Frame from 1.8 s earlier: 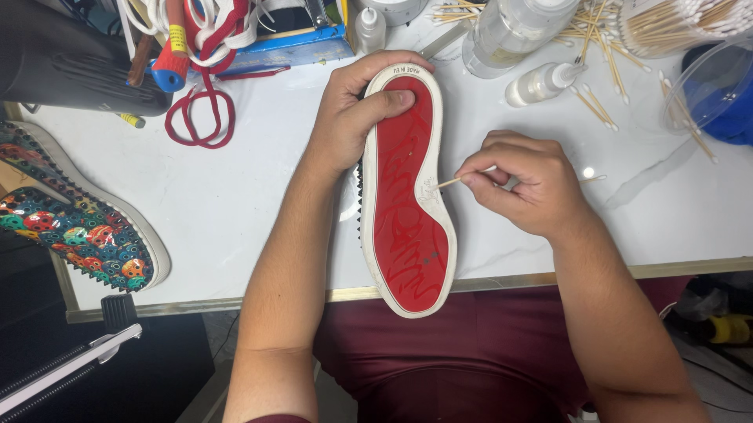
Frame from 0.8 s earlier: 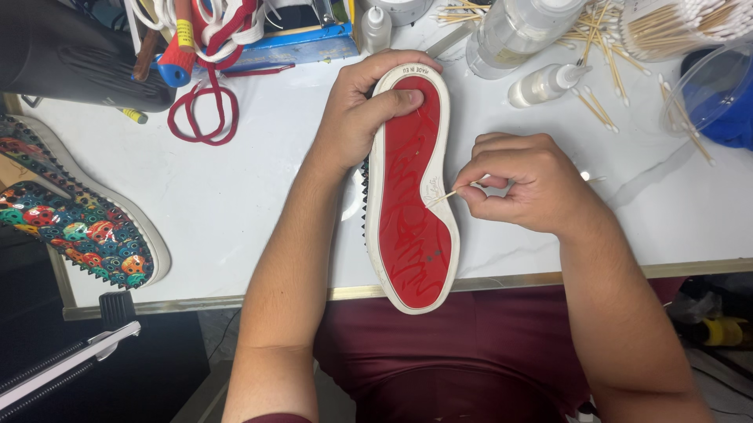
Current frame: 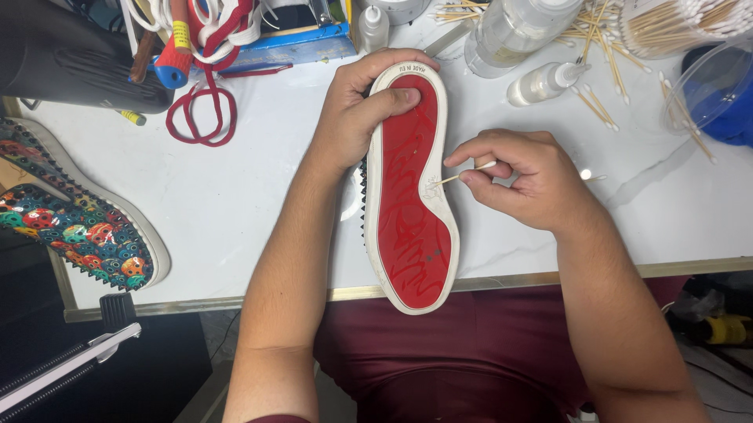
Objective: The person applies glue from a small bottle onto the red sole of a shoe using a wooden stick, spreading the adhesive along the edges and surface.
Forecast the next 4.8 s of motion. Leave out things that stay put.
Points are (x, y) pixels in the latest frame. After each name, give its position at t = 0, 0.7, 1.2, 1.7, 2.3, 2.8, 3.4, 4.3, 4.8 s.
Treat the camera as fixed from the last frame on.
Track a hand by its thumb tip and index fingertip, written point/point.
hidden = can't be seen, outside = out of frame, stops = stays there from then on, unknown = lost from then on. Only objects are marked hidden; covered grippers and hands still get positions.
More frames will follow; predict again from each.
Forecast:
wooden cotton swab: (464, 175) (465, 180) (460, 198) (453, 187) (454, 181) (469, 190) (466, 193) (467, 192) (464, 182)
right hand: (464, 182)/(457, 174) (457, 190)/(455, 182) (458, 198)/(457, 191) (453, 193)/(453, 185) (451, 189)/(452, 183) (463, 190)/(463, 185) (461, 192)/(463, 189) (461, 192)/(465, 185) (459, 186)/(463, 181)

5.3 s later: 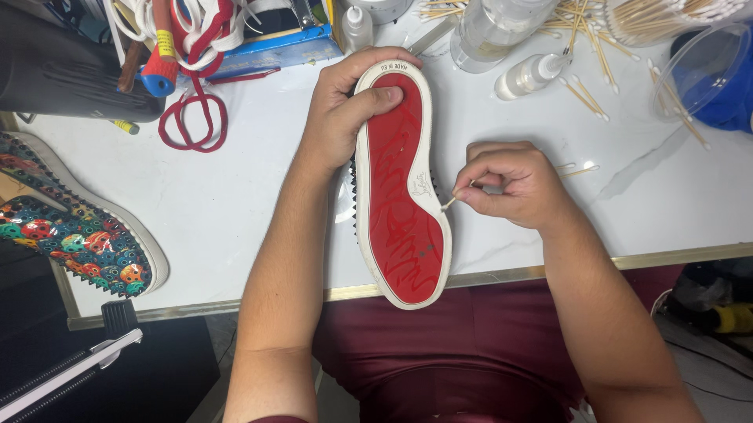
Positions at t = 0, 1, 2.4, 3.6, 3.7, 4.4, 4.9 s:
studded sneaker with red sole: (399, 184) (401, 183) (399, 181) (399, 182) (399, 182) (400, 181) (432, 182)
wooden cotton swab: (465, 190) (457, 186) (463, 196) (462, 192) (467, 200) (485, 200) (528, 177)
left hand: (392, 98)/(413, 64) (394, 96)/(415, 65) (393, 97)/(412, 63) (392, 97)/(411, 64) (391, 97)/(410, 63) (390, 91)/(410, 59) (441, 136)/(445, 128)
right hand: (458, 192)/(461, 189) (456, 193)/(459, 186) (459, 199)/(464, 195) (460, 197)/(460, 198) (461, 200)/(462, 200) (483, 202)/(484, 200) (533, 192)/(531, 182)

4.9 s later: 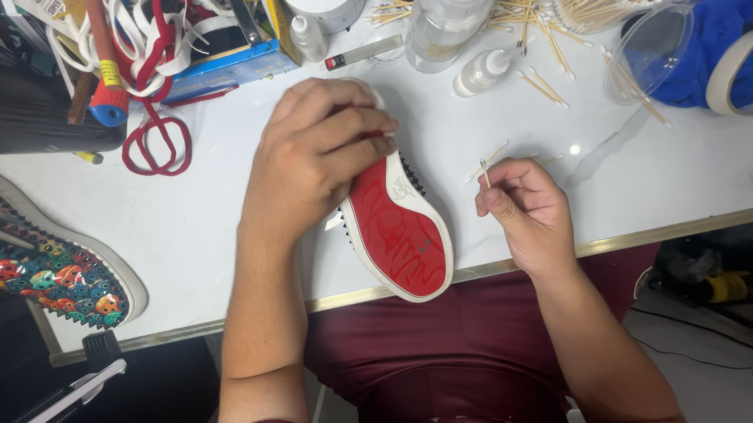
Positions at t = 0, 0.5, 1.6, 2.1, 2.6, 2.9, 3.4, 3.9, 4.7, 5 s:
studded sneaker with red sole: (379, 194) (392, 188) (391, 188) (375, 178) (378, 178) (380, 178) (376, 178) (375, 173) (367, 153) (354, 166)
wooden cotton swab: (486, 177) (470, 177) (438, 161) (428, 161) (430, 162) (431, 162) (430, 161) (426, 149) (447, 153) (435, 172)
small clear glue bottle: (481, 73) (481, 73) (491, 87) (528, 168) (525, 172) (527, 168) (498, 80) stops
left hand: (383, 148)/(385, 140) (418, 169)/(439, 131) (423, 168)/(415, 164) (420, 165)/(412, 161) (425, 165)/(416, 160) (424, 166)/(415, 162) (422, 166)/(411, 160) (414, 151)/(401, 151) (370, 116)/(324, 28) (383, 130)/(338, 27)
right hand: (492, 192)/(490, 181) (474, 189)/(470, 174) (469, 110)/(503, 80) (523, 181)/(533, 148) (521, 181)/(528, 153) (523, 176)/(529, 146) (480, 95)/(506, 66) (437, 169)/(422, 160) (455, 151)/(445, 152) (440, 173)/(435, 174)

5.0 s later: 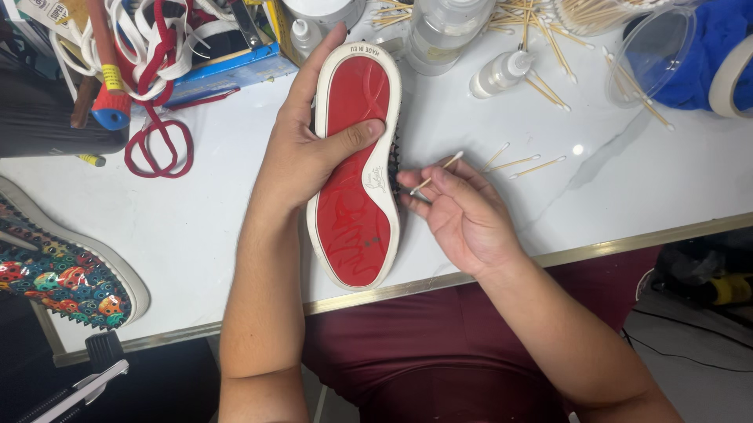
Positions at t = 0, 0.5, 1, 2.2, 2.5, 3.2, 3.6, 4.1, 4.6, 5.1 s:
studded sneaker with red sole: (355, 167) (364, 153) (358, 159) (363, 148) stops
wooden cotton swab: (437, 174) (436, 211) (429, 197) (438, 186) (443, 203) (439, 198) (435, 184) (433, 182) (447, 211) (441, 203)
left hand: (385, 131)/(340, 27) (386, 116)/(345, 39) (379, 120)/(343, 46) (377, 110)/(334, 32) (375, 109)/(331, 32) (373, 108)/(327, 30) (373, 107)/(329, 33) (374, 106)/(327, 30) stops
right hand: (442, 175)/(437, 175) (436, 220)/(430, 209) (430, 204)/(428, 198) (436, 190)/(429, 185) (443, 205)/(433, 203) (437, 196)/(427, 193) (434, 188)/(426, 184) (433, 185)/(423, 183) (442, 206)/(435, 202) (441, 203)/(432, 200)

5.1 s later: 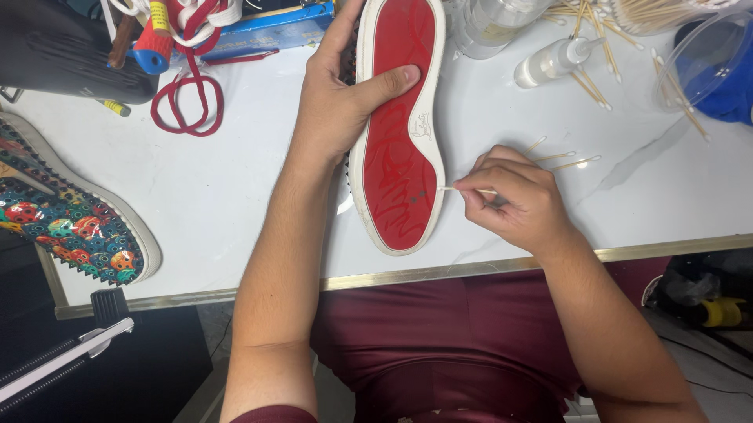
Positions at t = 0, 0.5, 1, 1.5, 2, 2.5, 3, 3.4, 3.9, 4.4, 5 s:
studded sneaker with red sole: (395, 119) (398, 117) (400, 117) (402, 116) (403, 117) (341, 172) (343, 192) (377, 168) stops
wooden cotton swab: (468, 189) (469, 199) (468, 197) (472, 200) (479, 183) (483, 143) hidden hidden hidden hidden hidden
wooden cotton swab: (594, 88) (594, 88) (594, 88) (594, 88) (594, 88) (594, 88) (594, 88) (601, 78) (571, 132) (552, 134) (485, 155)
wooden cotton swab: (585, 87) (585, 87) (585, 87) (585, 87) (585, 87) (585, 87) (585, 87) (603, 83) (586, 135) (634, 144) (634, 144)
left hand: (415, 77)/outside (416, 76)/outside (416, 74)/outside (415, 75)/outside (415, 74)/outside (332, 133)/(253, 70) (327, 154)/(242, 97) (360, 164)/(374, 152) (409, 183)/(416, 190) (468, 174)/(498, 110) (478, 165)/(457, 152)
right hand: (466, 190)/(460, 185) (468, 195)/(461, 188) (470, 195)/(464, 192) (469, 198)/(466, 191) (474, 186)/(470, 182) (485, 148)/(484, 144) (597, 108)/(600, 105) (592, 107)/(595, 84) (574, 145)/(569, 127) (539, 147)/(544, 129) (485, 160)/(485, 147)

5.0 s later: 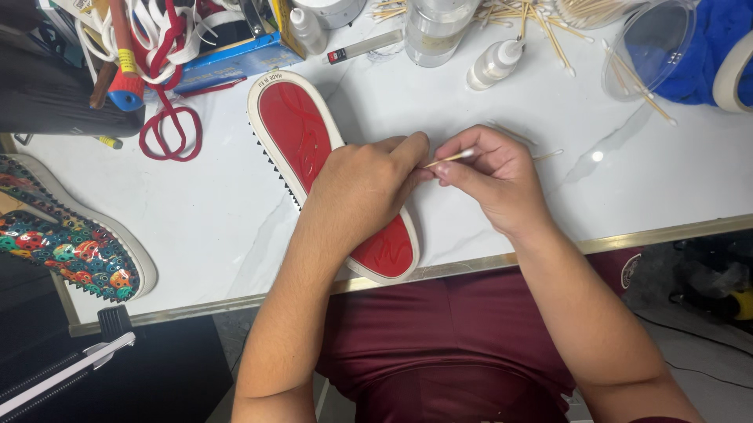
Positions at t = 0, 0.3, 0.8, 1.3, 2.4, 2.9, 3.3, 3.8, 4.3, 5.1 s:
small clear glue bottle: (494, 65) (494, 65) (520, 112) (531, 135) (524, 104) (490, 74) stops
wooden cotton swab: (446, 160) (443, 152) (442, 151) (439, 152) (440, 148) (436, 142) (438, 141) (437, 144) (434, 141) (416, 185)
left hand: (432, 169)/(411, 159) (427, 162)/(410, 158) (424, 162)/(416, 158) (424, 161)/(415, 160) (423, 159)/(417, 155) (418, 152)/(412, 150) (419, 153)/(413, 149) (422, 153)/(415, 149) (411, 156)/(407, 147) (303, 172)/(250, 120)
right hand: (449, 165)/(448, 152) (482, 108)/(539, 55) (509, 128)/(526, 92) (533, 154)/(530, 124) (511, 121)/(536, 85) (520, 167)/(556, 133) (514, 288)/(522, 271) (455, 290)/(445, 285) (438, 146)/(434, 137) (415, 189)/(420, 186)

